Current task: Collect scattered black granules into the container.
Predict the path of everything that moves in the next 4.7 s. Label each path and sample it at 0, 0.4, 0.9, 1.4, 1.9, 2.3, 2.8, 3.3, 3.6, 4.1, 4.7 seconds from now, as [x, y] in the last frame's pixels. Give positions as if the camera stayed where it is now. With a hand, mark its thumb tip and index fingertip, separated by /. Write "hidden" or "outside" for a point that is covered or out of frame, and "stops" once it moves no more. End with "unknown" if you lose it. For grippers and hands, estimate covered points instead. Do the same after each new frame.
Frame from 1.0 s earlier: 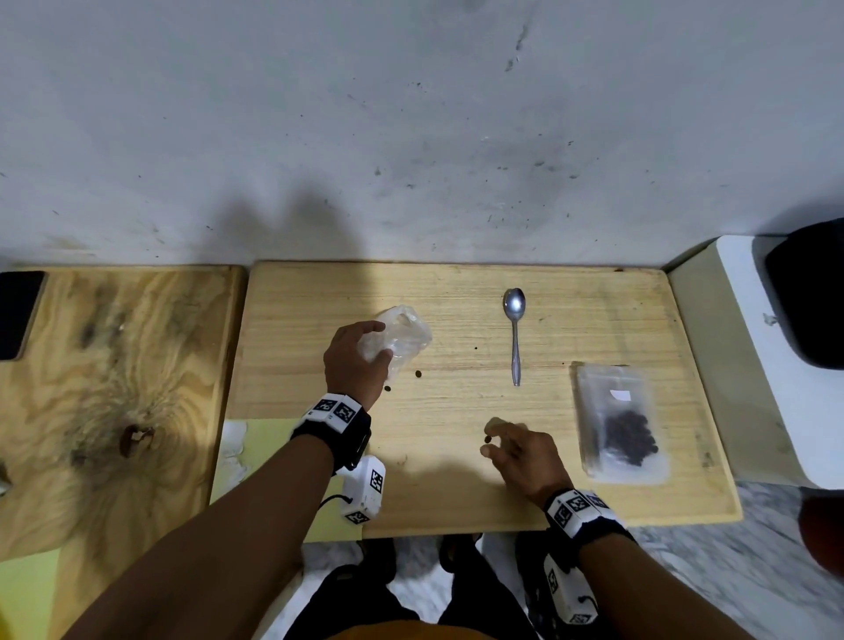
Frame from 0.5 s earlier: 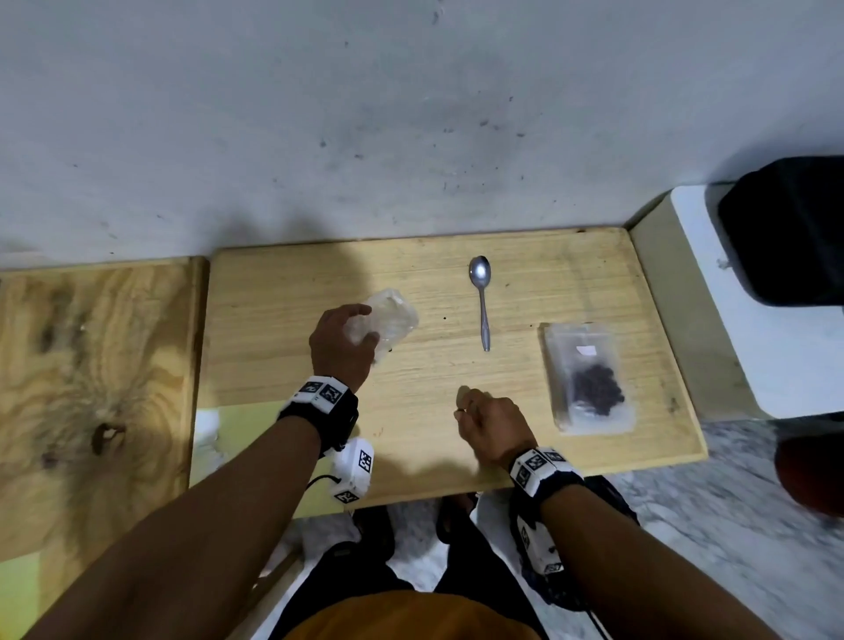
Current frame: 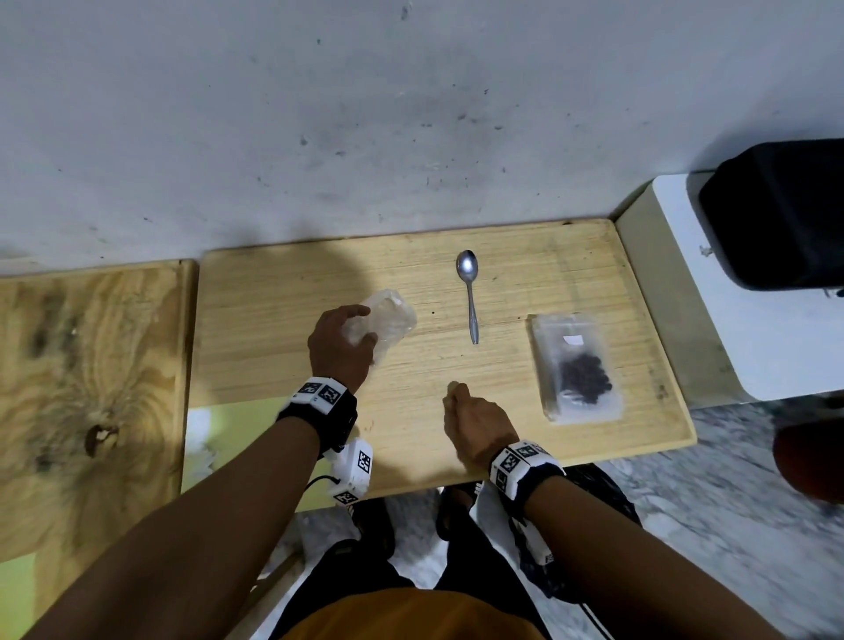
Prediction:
clear plastic container: [381, 321] [367, 320] [321, 311] [313, 310] [315, 322] [312, 325] [314, 324] [321, 312] [320, 306] [319, 308] [318, 314]
left hand: [373, 335]/[368, 312] [357, 336]/[351, 312] [313, 326]/[304, 305] [306, 327]/[298, 308] [306, 340]/[298, 319] [303, 340]/[295, 320] [306, 338]/[298, 317] [312, 325]/[306, 305] [312, 321]/[305, 301] [308, 323]/[302, 303] [308, 330]/[301, 309]
right hand: [448, 397]/[454, 394] [464, 368]/[465, 372] [379, 347]/[387, 336] [379, 343]/[379, 350] [381, 357]/[388, 352] [420, 349]/[402, 355] [394, 355]/[390, 357] [443, 329]/[433, 340] [423, 322]/[429, 319] [431, 322]/[435, 321] [430, 322]/[433, 326]

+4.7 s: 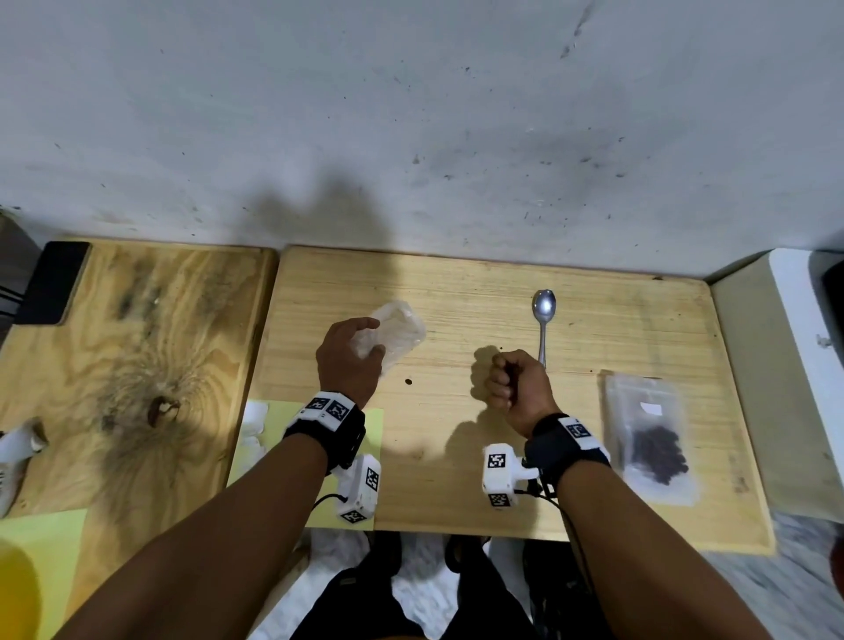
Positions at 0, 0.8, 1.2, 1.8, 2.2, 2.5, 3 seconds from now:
clear plastic container: [392, 333] [346, 341] [351, 340] [505, 409] [705, 597] outside [678, 616]
left hand: [379, 347]/[376, 325] [336, 355]/[332, 334] [339, 356]/[337, 333] [482, 421]/[491, 401] [672, 596]/[698, 581] outside [677, 622]/[677, 598]
right hand: [502, 361]/[506, 367] [406, 389]/[406, 383] [441, 375]/[435, 385] [548, 453]/[564, 483] outside outside outside

